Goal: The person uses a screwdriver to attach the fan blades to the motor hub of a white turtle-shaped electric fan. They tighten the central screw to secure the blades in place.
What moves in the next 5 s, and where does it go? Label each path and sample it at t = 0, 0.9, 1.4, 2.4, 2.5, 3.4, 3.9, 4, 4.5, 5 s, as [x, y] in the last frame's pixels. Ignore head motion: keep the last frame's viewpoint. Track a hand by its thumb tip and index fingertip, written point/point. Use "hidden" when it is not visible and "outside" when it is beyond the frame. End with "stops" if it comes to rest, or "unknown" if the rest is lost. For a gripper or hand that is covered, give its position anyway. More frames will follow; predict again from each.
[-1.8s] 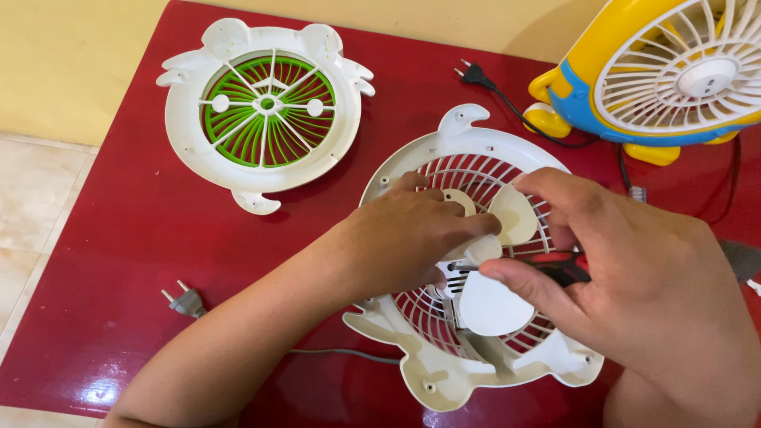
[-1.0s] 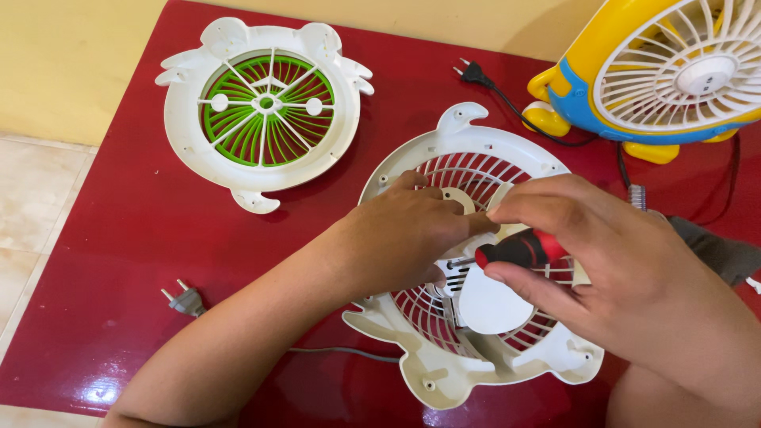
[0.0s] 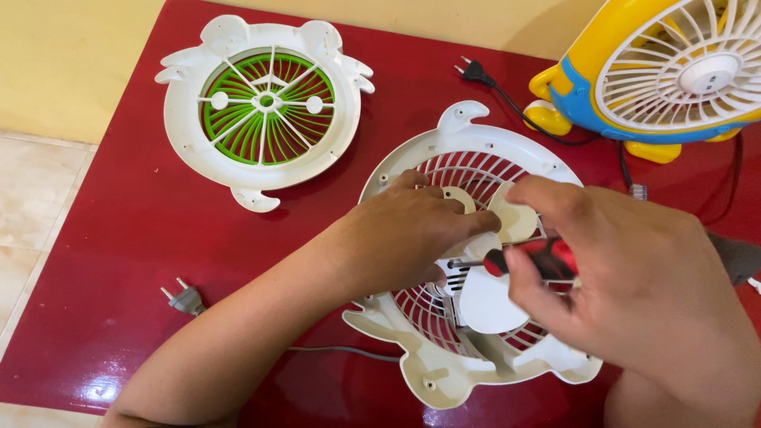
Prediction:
red and black screwdriver: [526, 259] [522, 253] [522, 247] [515, 250] [519, 246] [517, 248] [500, 250] [498, 250] [533, 257] [531, 257]
right hand: [510, 256]/[520, 196] [501, 269]/[521, 181] [501, 263]/[510, 180] [487, 280]/[490, 198] [488, 264]/[516, 172] [497, 285]/[508, 183] [517, 281]/[501, 214] [497, 296]/[499, 215] [493, 265]/[520, 182] [500, 266]/[506, 182]

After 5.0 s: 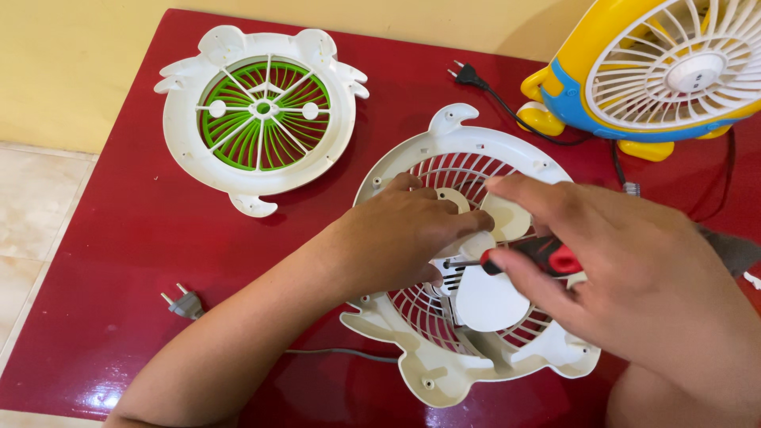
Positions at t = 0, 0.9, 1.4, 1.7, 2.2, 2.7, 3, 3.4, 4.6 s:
red and black screwdriver: [523, 257] [503, 243] [513, 238] [550, 291] [585, 345] [595, 333] [594, 338] [676, 302] [516, 266]
right hand: [494, 267]/[497, 184] [486, 284]/[497, 187] [525, 284]/[482, 249] [532, 284]/[499, 240] [507, 260]/[498, 207] [564, 332]/[572, 276] [604, 367]/[590, 329] [719, 340]/[747, 289] [510, 292]/[518, 260]

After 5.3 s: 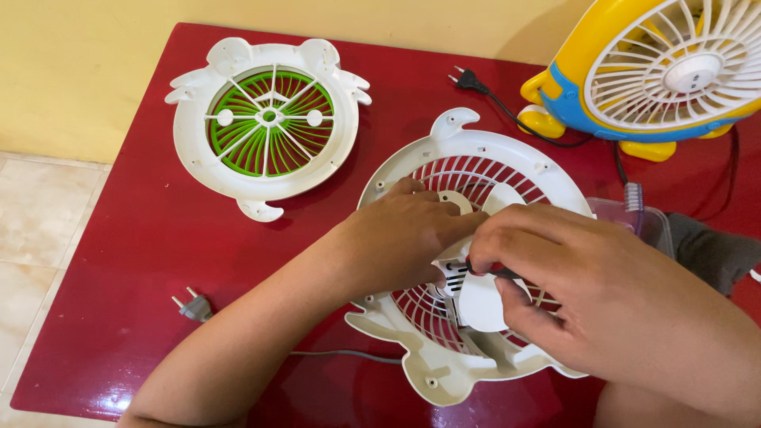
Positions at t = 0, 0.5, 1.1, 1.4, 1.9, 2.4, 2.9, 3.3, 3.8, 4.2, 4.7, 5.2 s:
red and black screwdriver: [497, 267] [499, 237] [502, 245] [493, 257] [509, 250] [514, 255] [511, 258] [507, 256] [494, 256] [515, 238] [486, 264] [492, 263]
left hand: [436, 285]/[489, 220] [431, 284]/[484, 225] [432, 287]/[484, 226] [435, 287]/[484, 228] [433, 291]/[492, 220] [501, 292]/[519, 225] [494, 283]/[518, 215] [472, 278]/[495, 232] [475, 295]/[530, 191] [482, 284]/[503, 222] [460, 267]/[527, 172] [443, 214]/[516, 183]
right hand: [501, 302]/[485, 267] [484, 259]/[496, 214] [501, 261]/[492, 215] [506, 283]/[483, 243] [497, 278]/[508, 229] [515, 290]/[511, 237] [517, 292]/[499, 242] [467, 273]/[520, 237] [493, 285]/[476, 246] [463, 241]/[526, 234] [504, 280]/[476, 258] [479, 294]/[478, 260]

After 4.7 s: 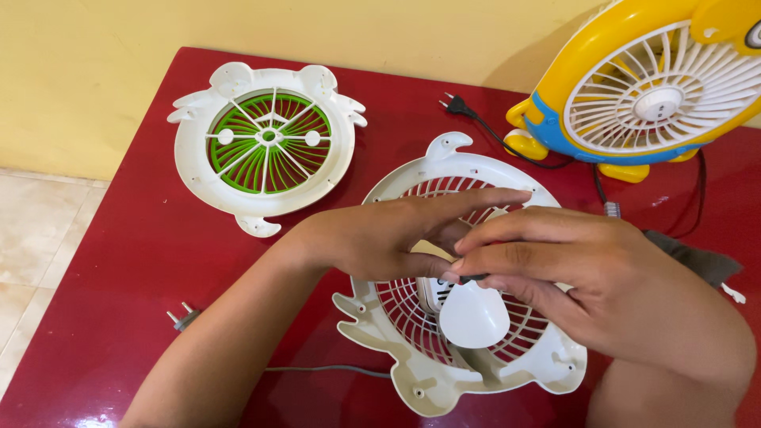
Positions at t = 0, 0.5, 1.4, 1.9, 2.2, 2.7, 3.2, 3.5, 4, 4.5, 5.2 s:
red and black screwdriver: [476, 276] [481, 275] [480, 266] [468, 265] [467, 256] [457, 266] [458, 265] [456, 280] [474, 284] [474, 262] [453, 267]
white fan housing with motor and blades: [464, 273] [467, 270] [466, 294] [460, 293] [456, 292] [453, 293] [454, 291] [452, 299] [453, 294] [450, 288] [449, 288]
left hand: [451, 280]/[513, 191] [435, 229]/[504, 201] [383, 286]/[391, 294] [393, 292]/[402, 289] [389, 293]/[400, 298] stops
right hand: [492, 292]/[467, 270] [469, 305]/[468, 272] [458, 242]/[437, 259] [451, 267]/[458, 250] [448, 256]/[473, 235] [446, 274]/[474, 264] [441, 282]/[458, 263] [450, 302]/[441, 254] [468, 313]/[460, 273] [448, 270]/[485, 258] [446, 287]/[441, 255]

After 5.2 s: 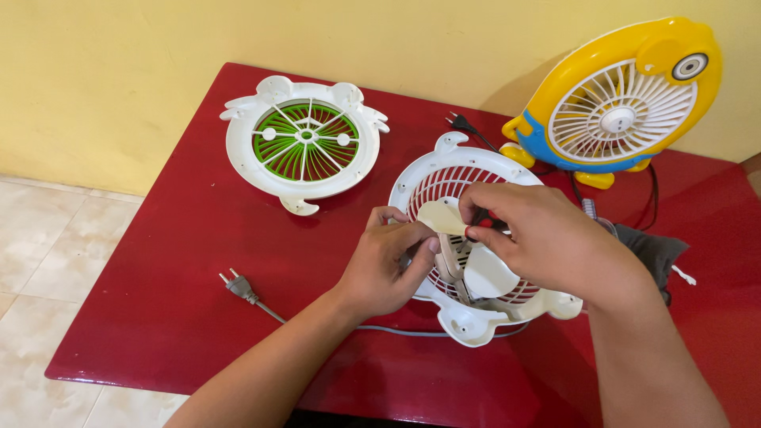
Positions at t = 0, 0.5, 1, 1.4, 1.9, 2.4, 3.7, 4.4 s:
red and black screwdriver: [480, 221] [485, 216] [528, 182] [526, 173] [517, 193] [570, 157] [525, 157] [526, 160]
white fan housing with motor and blades: [477, 238] [475, 240] [480, 240] [473, 240] [464, 198] [464, 194] [489, 193] [493, 195]
left hand: [435, 244]/[439, 247] [437, 244]/[435, 252] [416, 229]/[400, 179] [403, 217]/[414, 213] [381, 193]/[388, 165] [385, 192]/[389, 160] [412, 211]/[412, 163] [417, 225]/[419, 160]
right hand: [475, 237]/[471, 213] [463, 219]/[474, 204] [511, 176]/[529, 148] [512, 172]/[528, 157] [510, 205]/[522, 186] [554, 152]/[567, 133] [523, 186]/[530, 163] [526, 190]/[534, 171]

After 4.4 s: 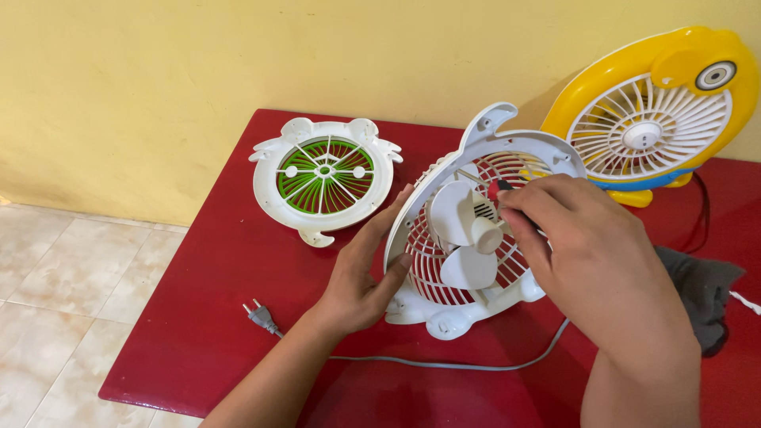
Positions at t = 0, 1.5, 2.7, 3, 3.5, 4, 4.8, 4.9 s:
red and black screwdriver: [504, 191] [517, 214] [492, 213] [505, 209] [498, 205] [495, 198] [503, 189] [507, 188]
left hand: [407, 259]/[404, 196] [404, 256]/[405, 206] [399, 259]/[422, 236] [400, 260]/[419, 237] [396, 261]/[419, 238] [398, 268]/[424, 249] stops
right hand: [508, 222]/[513, 202] [526, 246]/[514, 210] [497, 253]/[486, 223] [517, 260]/[504, 236] [502, 240]/[492, 206] [500, 209]/[521, 202] [517, 201]/[528, 167] [511, 206]/[524, 165]

